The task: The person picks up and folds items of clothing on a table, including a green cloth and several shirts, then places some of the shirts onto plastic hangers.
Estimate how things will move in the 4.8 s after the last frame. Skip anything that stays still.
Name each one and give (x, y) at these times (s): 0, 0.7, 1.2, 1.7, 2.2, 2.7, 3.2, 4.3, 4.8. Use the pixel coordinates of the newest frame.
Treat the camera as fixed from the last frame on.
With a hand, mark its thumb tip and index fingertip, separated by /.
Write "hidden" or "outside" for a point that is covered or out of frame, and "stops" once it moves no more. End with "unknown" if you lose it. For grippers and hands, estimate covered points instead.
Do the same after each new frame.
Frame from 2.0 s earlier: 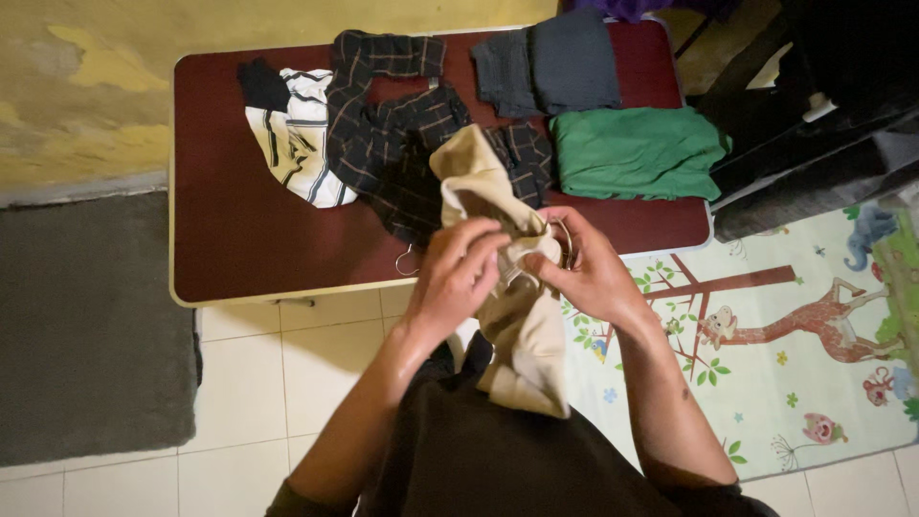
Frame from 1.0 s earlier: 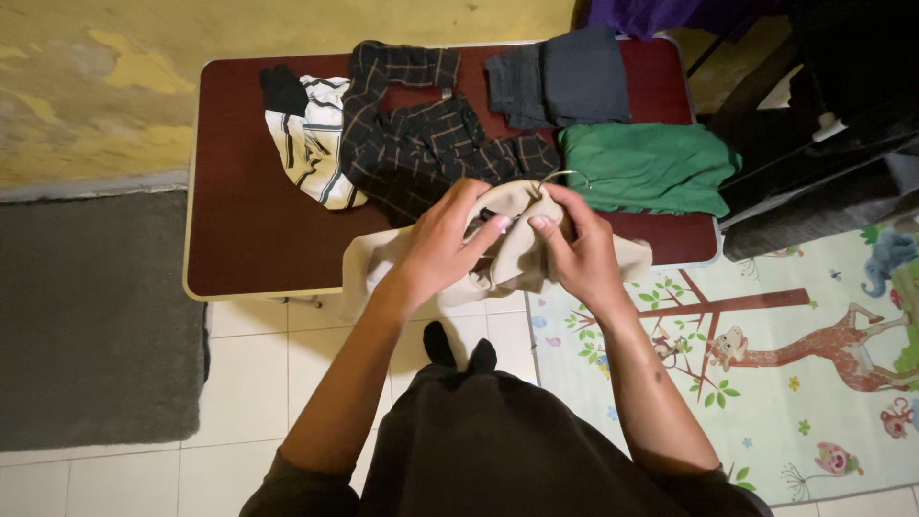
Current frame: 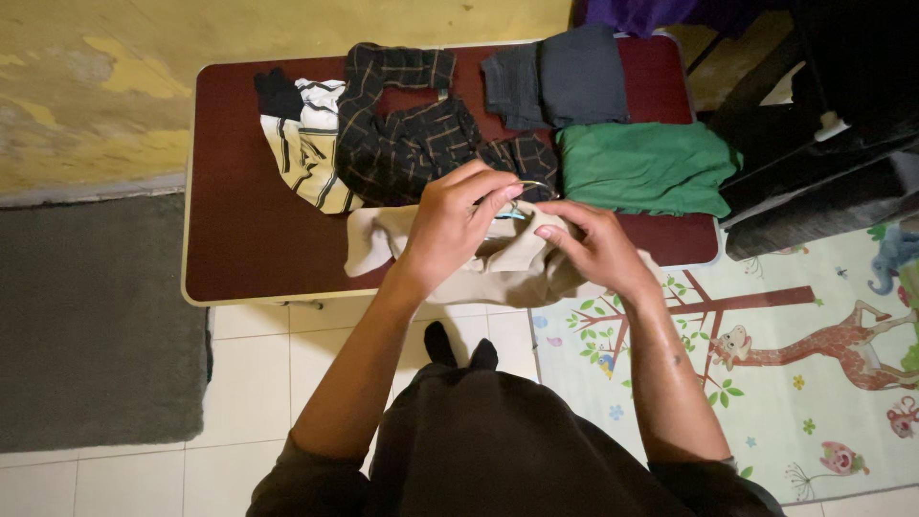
beige polo shirt: (491, 261) (478, 254) (476, 253) (482, 251) stops
teal hanger with metal hook: (510, 211) (472, 196) (474, 197) (486, 194) (503, 191) (511, 194) (515, 195) (501, 180) (505, 188)
left hand: (514, 193)/(513, 179) (469, 154)/(470, 151) (476, 156)/(477, 151) (489, 159)/(487, 152) (513, 168)/(508, 140) (471, 175)/(461, 167) (499, 180)/(494, 177) (496, 149)/(487, 144) (506, 168)/(495, 157)
right hand: (538, 234)/(535, 210) (589, 222)/(589, 209) (596, 214)/(595, 209) (634, 202)/(639, 195) (538, 204)/(538, 187) (544, 206)/(545, 195) (542, 208)/(542, 195) (579, 202)/(579, 191) (519, 198)/(517, 185)

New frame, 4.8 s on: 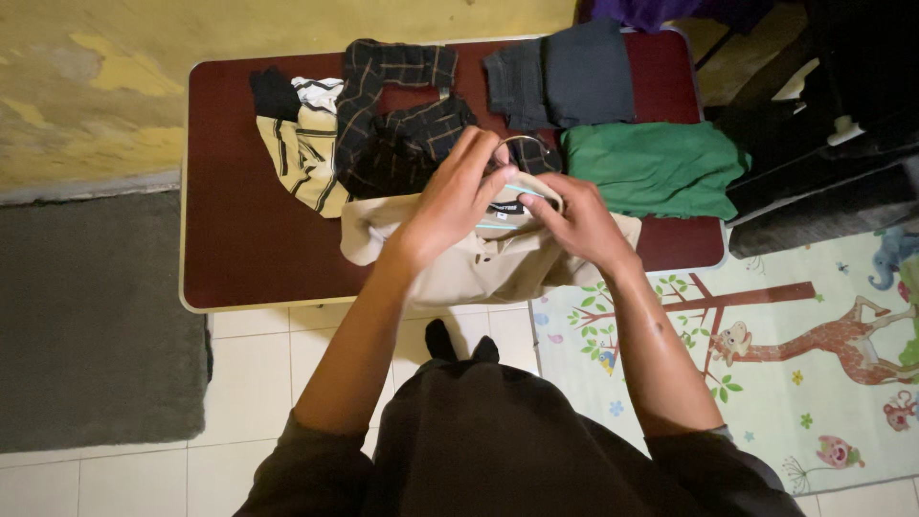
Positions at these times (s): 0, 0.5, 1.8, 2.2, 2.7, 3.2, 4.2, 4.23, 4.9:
beige polo shirt: (488, 251) (491, 246) (534, 306) (526, 316) (398, 281) (239, 235) (143, 194) (151, 195) (241, 219)
teal hanger with metal hook: (510, 190) (514, 186) (533, 232) (520, 241) (424, 220) (308, 189) (189, 151) (195, 152) (255, 148)
left hand: (512, 170)/(501, 159) (469, 197)/(485, 176) (494, 214)/(479, 212) (480, 222)/(470, 214) (436, 216)/(422, 213) (383, 203)/(373, 196) (302, 187)/(294, 184) (304, 186)/(295, 182) (316, 183)/(308, 168)
right hand: (524, 200)/(522, 186) (539, 189)/(539, 167) (543, 214)/(540, 202) (564, 211)/(545, 211) (498, 224)/(504, 208) (450, 210)/(457, 199) (363, 195)/(364, 187) (363, 194)/(364, 185) (359, 183)/(360, 177)

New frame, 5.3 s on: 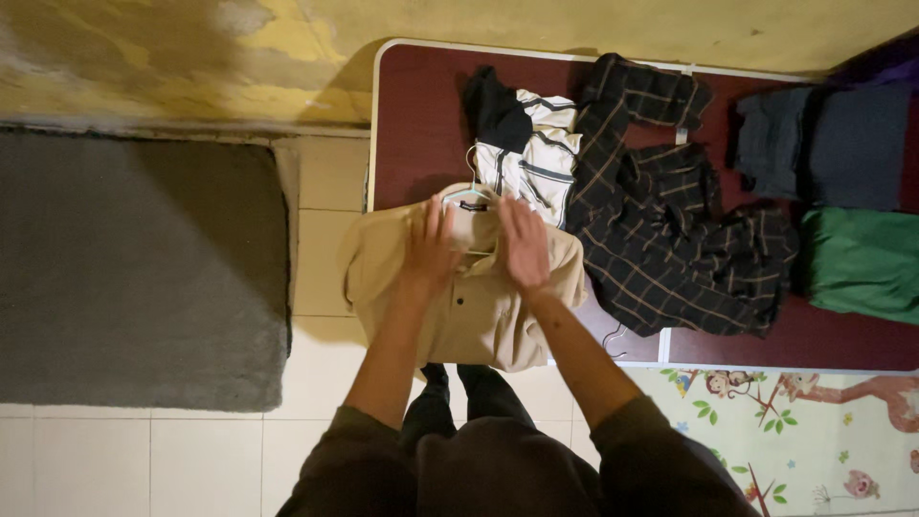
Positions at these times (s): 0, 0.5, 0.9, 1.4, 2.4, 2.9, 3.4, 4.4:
beige polo shirt: (464, 284) (473, 271) (500, 266) stops
teal hanger with metal hook: (472, 195) (498, 177) stops
black plaid shirt: (672, 215) (672, 215) (672, 215) (672, 215) (672, 215) (691, 194) (801, 182) (851, 178)
teal hanger with metal hook: (617, 336) (617, 336) (617, 336) (617, 336) (617, 336) (617, 336) (877, 151) (882, 219)
left hand: (463, 251)/(447, 206) (449, 261)/(427, 219) (459, 269)/(434, 228) (470, 270)/(451, 231) (561, 298)/(575, 276) (596, 277)/(604, 268) (747, 139)/(743, 124) (748, 199)/(736, 183)
right hand: (519, 234)/(506, 201) (494, 254)/(507, 222) (508, 256)/(525, 223) (570, 257)/(591, 227) (593, 312)/(589, 288) (627, 292)/(626, 272) (795, 170)/(789, 149) (799, 222)/(797, 199)

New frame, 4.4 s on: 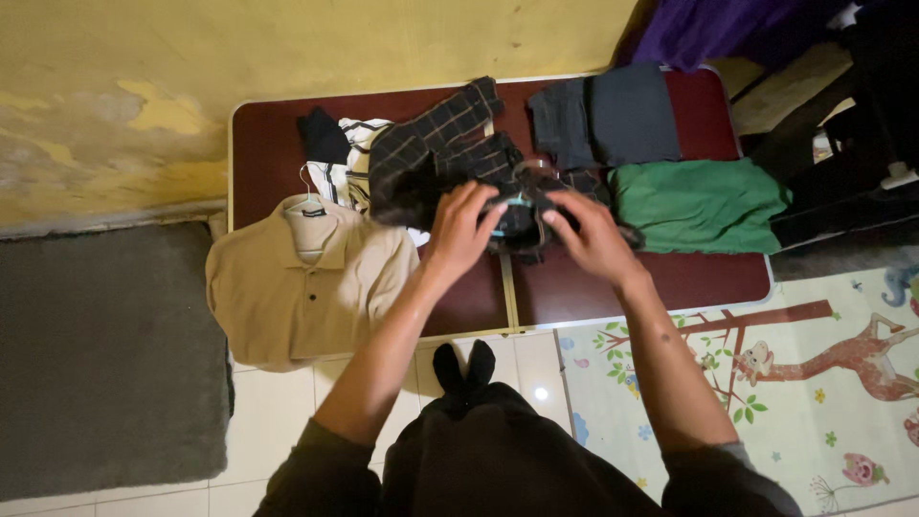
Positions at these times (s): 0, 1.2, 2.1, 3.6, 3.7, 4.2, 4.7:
black plaid shirt: (481, 175) (494, 330) (480, 410) (507, 411) (513, 401) (497, 380) (460, 340)
teal hanger with metal hook: (517, 201) (518, 380) (517, 402) (525, 382) (524, 368) (506, 334) (472, 310)
left hand: (504, 205)/(495, 195) (501, 374)/(495, 364) (501, 398)/(496, 386) (511, 380)/(505, 372) (510, 370)/(502, 361) (493, 333)/(482, 325) (458, 313)/(450, 305)
right hand: (547, 217)/(545, 199) (538, 380)/(535, 364) (537, 398)/(535, 383) (545, 375)/(542, 360) (545, 371)/(544, 356) (530, 334)/(528, 319) (497, 314)/(497, 302)

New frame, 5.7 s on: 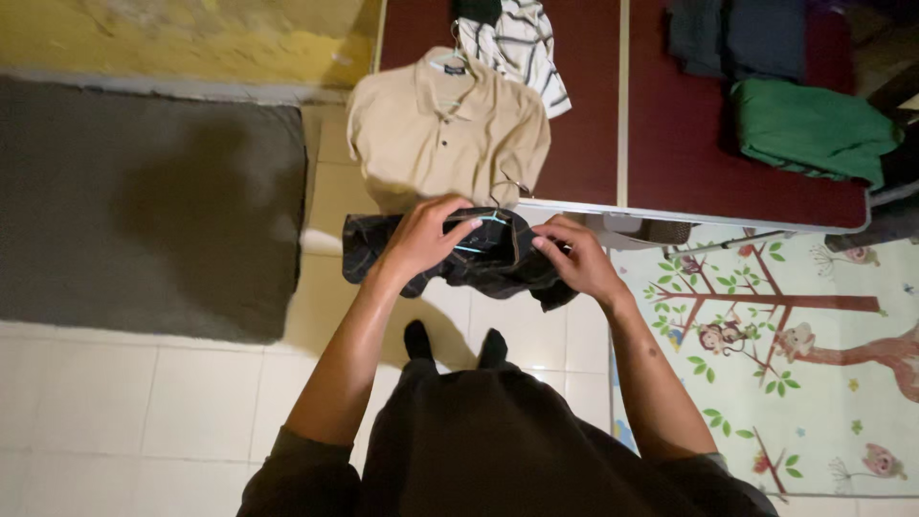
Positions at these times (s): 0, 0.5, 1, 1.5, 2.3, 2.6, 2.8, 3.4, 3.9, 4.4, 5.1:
black plaid shirt: (471, 258) (448, 222) (421, 160) (399, 181) (386, 182) (375, 175) stops
teal hanger with metal hook: (494, 221) (475, 172) (444, 85) (412, 99) (389, 102) (381, 100) (377, 91) stops
white striped shirt with black collar: (513, 46) (513, 46) (513, 46) (513, 46) (513, 46) (513, 46) (513, 46) (456, 82) (484, 55) (494, 87) (556, 112)
left hand: (478, 223)/(469, 211) (418, 198)/(425, 172) (386, 115)/(398, 97) (373, 129)/(379, 118) (356, 128)/(359, 115) (372, 118)/(370, 97) (401, 114)/(391, 79) (448, 118)/(456, 68) (468, 87)/(471, 22) (474, 108)/(484, 53) (546, 124)/(560, 74)
right hand: (535, 244)/(529, 235) (521, 200)/(520, 189) (498, 123)/(496, 110) (470, 137)/(457, 119) (454, 139)/(458, 123) (455, 131)/(476, 95) (447, 134)/(483, 88) (463, 123)/(474, 76) (489, 85)/(496, 28) (495, 106)/(510, 50) (574, 133)/(596, 77)

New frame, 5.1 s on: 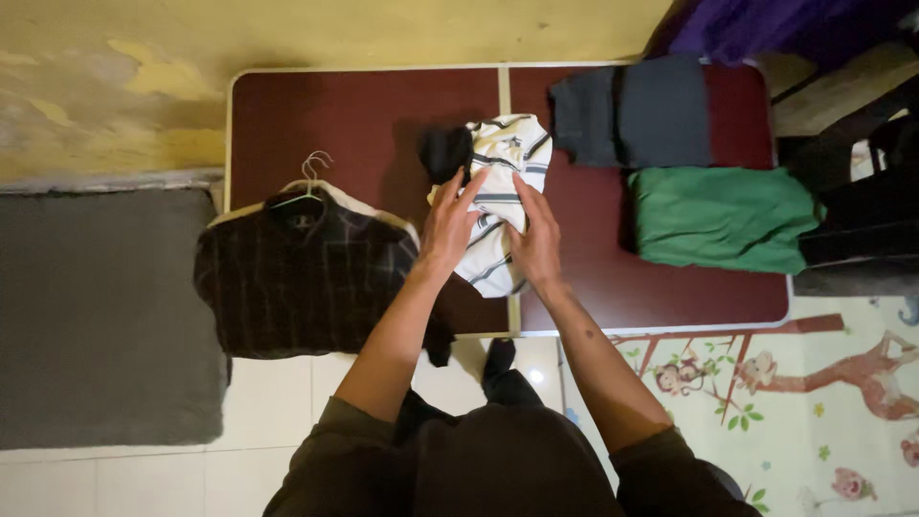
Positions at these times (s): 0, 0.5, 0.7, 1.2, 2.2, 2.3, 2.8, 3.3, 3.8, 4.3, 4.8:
white striped shirt with black collar: (490, 198) (529, 224) (531, 223) (543, 214) (546, 228) (546, 229) (545, 238) (546, 244) (539, 243) (525, 256) (522, 249)
left hand: (479, 214)/(484, 169) (512, 213)/(473, 178) (509, 213)/(484, 176) (546, 238)/(547, 186) (511, 213)/(501, 207) (511, 219)/(500, 214) (542, 214)/(517, 194) (521, 207)/(513, 212) (510, 214)/(504, 195) (489, 212)/(492, 190) (483, 180)/(479, 173)
right hand: (505, 225)/(517, 176) (542, 242)/(565, 203) (539, 252)/(569, 211) (552, 210)/(551, 204) (579, 212)/(588, 220) (581, 213)/(591, 221) (561, 221)/(564, 222) (566, 218)/(569, 215) (527, 251)/(521, 233) (558, 198)/(558, 186) (570, 192)/(572, 202)

